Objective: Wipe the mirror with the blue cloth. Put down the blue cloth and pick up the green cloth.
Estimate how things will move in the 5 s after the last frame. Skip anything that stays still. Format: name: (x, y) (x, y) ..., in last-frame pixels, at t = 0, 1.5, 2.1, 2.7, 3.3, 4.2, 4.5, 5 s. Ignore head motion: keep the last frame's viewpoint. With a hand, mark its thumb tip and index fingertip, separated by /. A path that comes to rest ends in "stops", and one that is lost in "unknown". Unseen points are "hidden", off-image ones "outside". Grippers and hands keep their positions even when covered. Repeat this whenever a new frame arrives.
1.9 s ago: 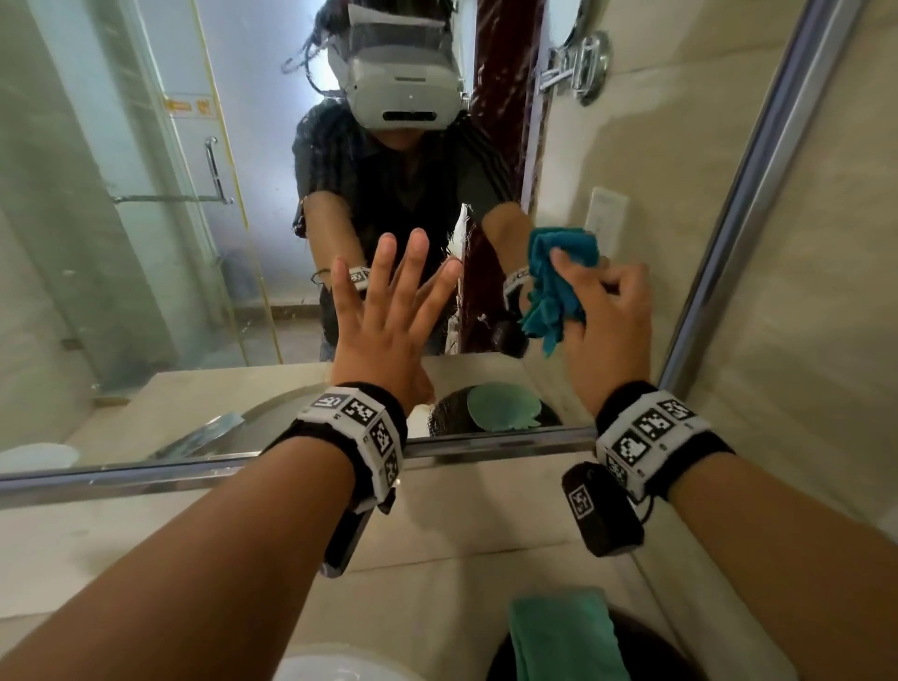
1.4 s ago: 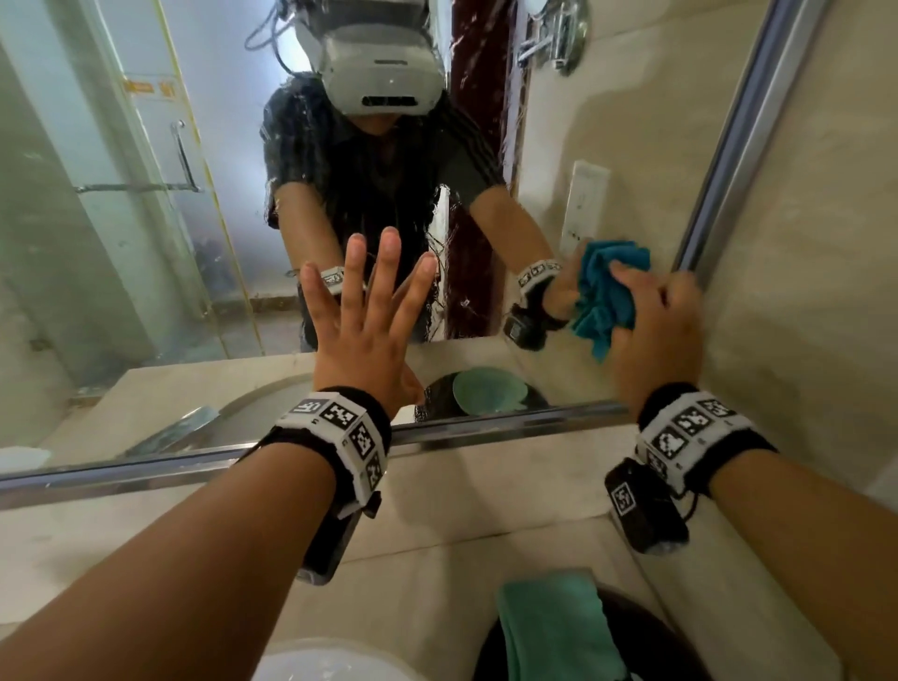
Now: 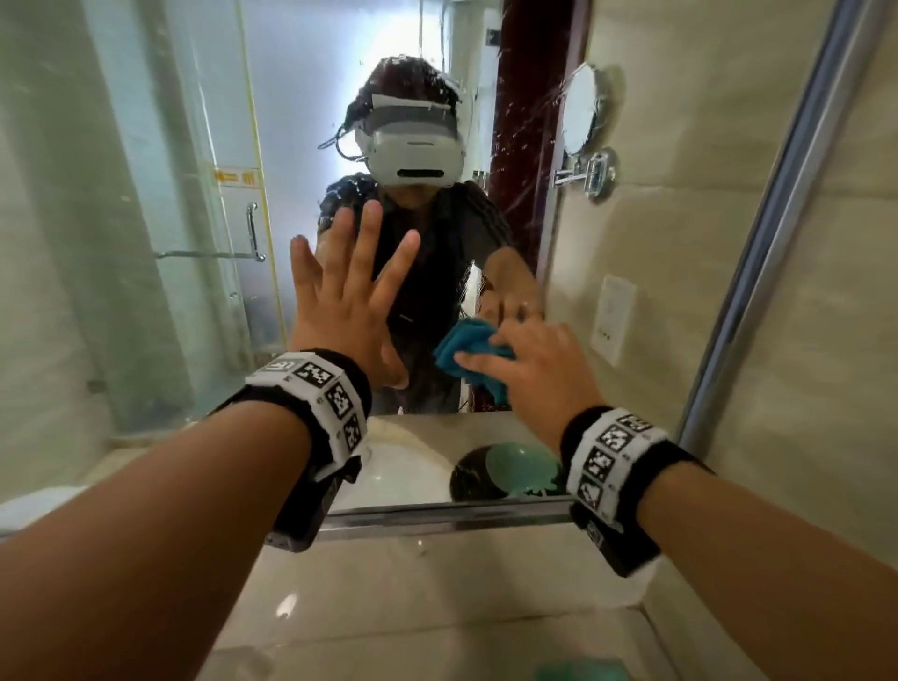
blue cloth: (473, 355) outside outside outside hidden hidden hidden hidden
green and grey cloth: (582, 671) (582, 671) (582, 671) (582, 671) (582, 671) (582, 671) outside outside
left hand: (405, 372)/(407, 231) outside outside outside outside outside outside outside/(535, 667)
right hand: (483, 375)/(463, 350) outside outside outside outside outside outside outside/(584, 672)

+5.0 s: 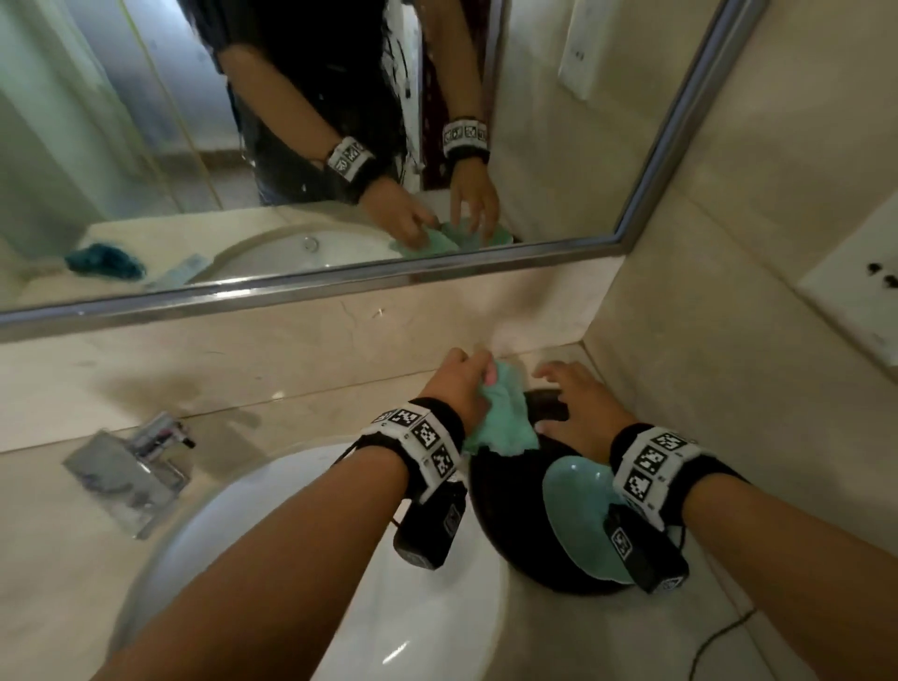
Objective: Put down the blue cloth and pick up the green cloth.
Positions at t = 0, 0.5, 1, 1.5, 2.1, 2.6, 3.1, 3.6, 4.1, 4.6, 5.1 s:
green and grey cloth: (502, 411) (247, 454) outside outside outside outside outside outside outside outside outside
left hand: (478, 398)/(490, 380) (198, 417)/(218, 373) outside outside outside outside outside outside outside outside outside
right hand: (535, 428)/(531, 380) (288, 430)/(273, 369) outside outside outside outside outside outside outside outside outside

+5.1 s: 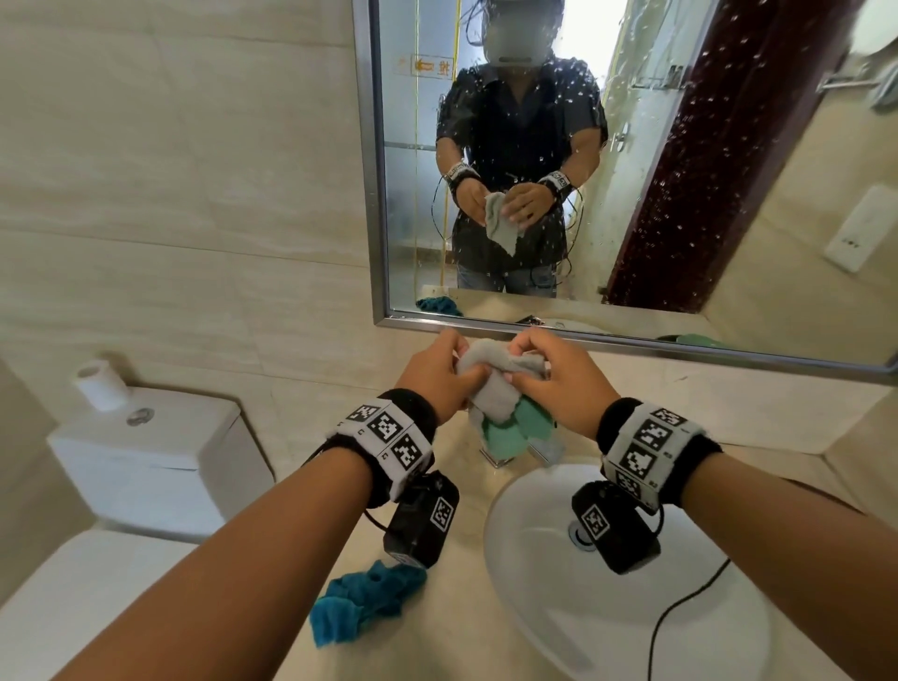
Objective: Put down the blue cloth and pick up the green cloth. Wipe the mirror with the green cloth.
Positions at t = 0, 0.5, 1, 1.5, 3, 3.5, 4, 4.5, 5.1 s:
green and grey cloth: (504, 393) (508, 356) (501, 362) (531, 290) outside outside outside outside outside
left hand: (486, 361)/(473, 358) (492, 347)/(477, 331) (494, 367)/(495, 332) (518, 294)/(513, 261) outside outside outside outside outside
right hand: (503, 372)/(509, 361) (514, 370)/(511, 340) (500, 366)/(498, 336) (536, 302)/(516, 264) outside outside outside outside outside

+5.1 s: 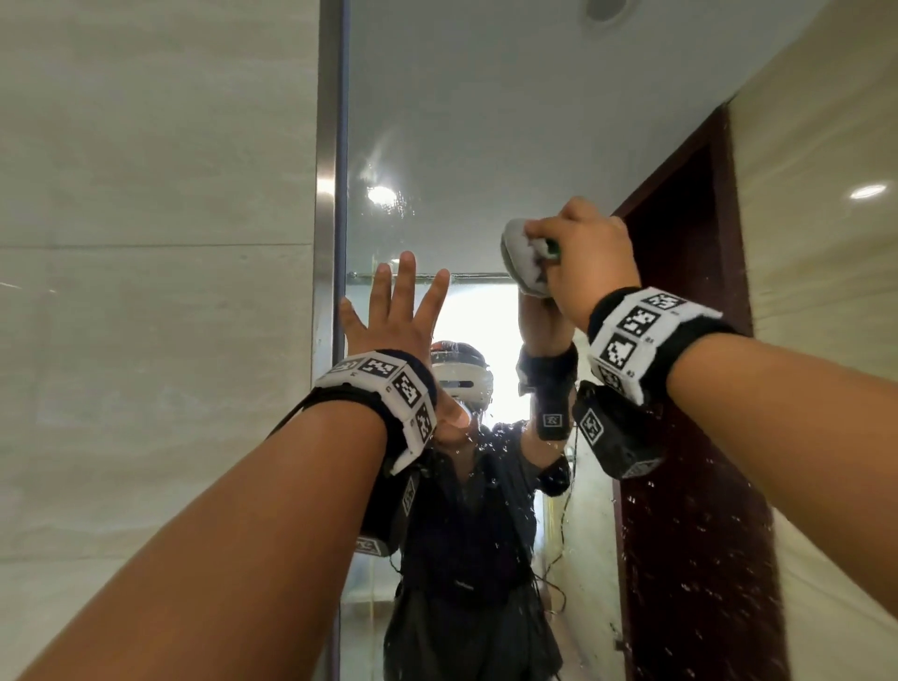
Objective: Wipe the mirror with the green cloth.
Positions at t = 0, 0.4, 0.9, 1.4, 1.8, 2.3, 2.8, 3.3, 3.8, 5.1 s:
green and grey cloth: (528, 257) (506, 287) (495, 262) (483, 277) (471, 303) (497, 364) (486, 434) (485, 445) (484, 452) (532, 410)
left hand: (462, 420)/(442, 270) (466, 423)/(441, 271) (466, 422)/(441, 270) (463, 422)/(443, 270) (463, 420)/(440, 270) (474, 480)/(441, 331) (465, 515)/(438, 356) stops
right hand: (545, 256)/(523, 226) (526, 300)/(511, 264) (505, 256)/(499, 236) (482, 273)/(489, 259) (478, 312)/(474, 291) (513, 403)/(498, 347) (506, 479)/(477, 423) (521, 486)/(483, 435) (523, 484)/(484, 439) (557, 440)/(534, 396)

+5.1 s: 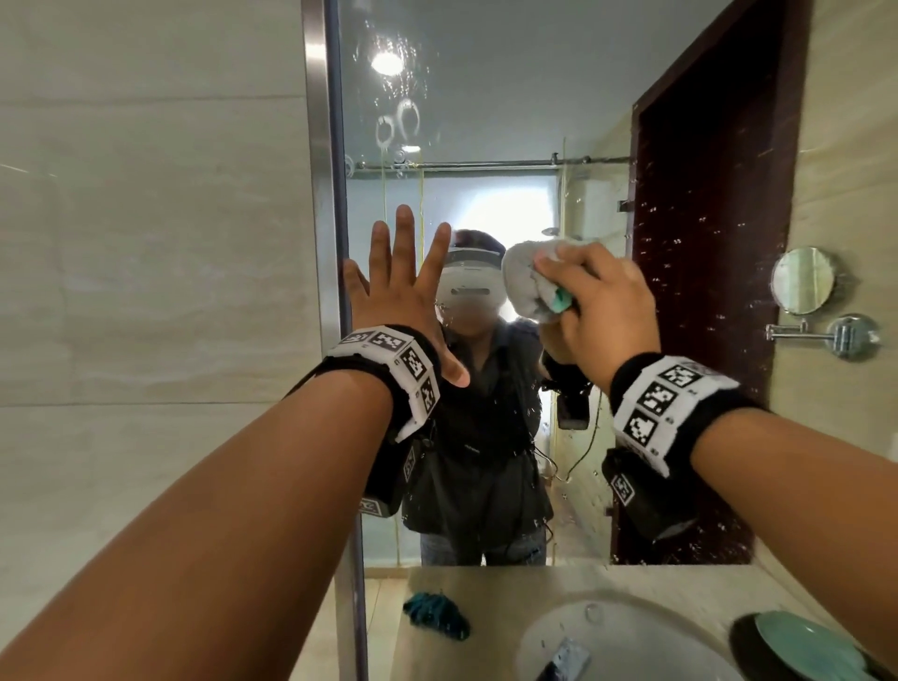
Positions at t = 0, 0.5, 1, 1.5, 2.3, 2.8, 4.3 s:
green and grey cloth: (537, 278) (538, 321) (511, 342) (495, 388) (514, 377) (506, 390) (511, 419)
left hand: (470, 379)/(442, 221) (471, 445)/(451, 297) (476, 462)/(445, 312) stops
right hand: (560, 307)/(541, 263) (568, 333)/(534, 298) (526, 371)/(502, 328) (502, 421)/(487, 385) (534, 423)/(504, 373) (525, 441)/(501, 381) (538, 474)/(494, 426)

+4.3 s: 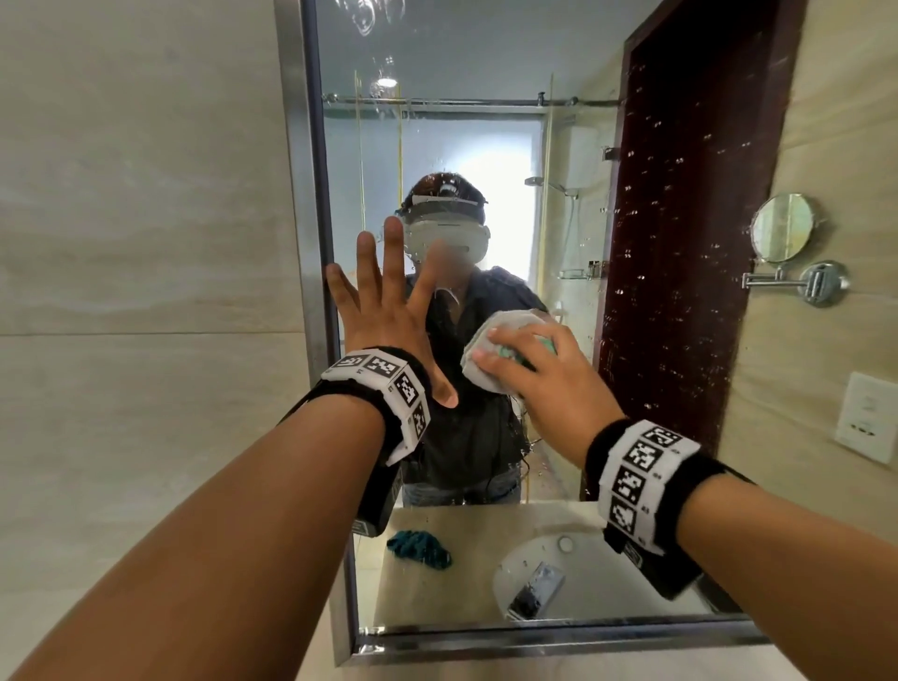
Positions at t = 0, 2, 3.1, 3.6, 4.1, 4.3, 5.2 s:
green and grey cloth: (500, 351) (483, 453) (482, 505) (478, 534) (471, 526) (489, 565) (491, 527)
left hand: (469, 390)/(429, 232) (443, 496)/(433, 365) (442, 495)/(433, 371) (438, 540)/(427, 437) (447, 551)/(427, 440) (441, 550)/(429, 440) (452, 594)/(442, 492)
right hand: (526, 405)/(483, 357) (492, 497)/(456, 462) (505, 555)/(463, 521) (491, 571)/(462, 542) (477, 567)/(461, 526) (511, 612)/(479, 578) (492, 552)/(480, 517)

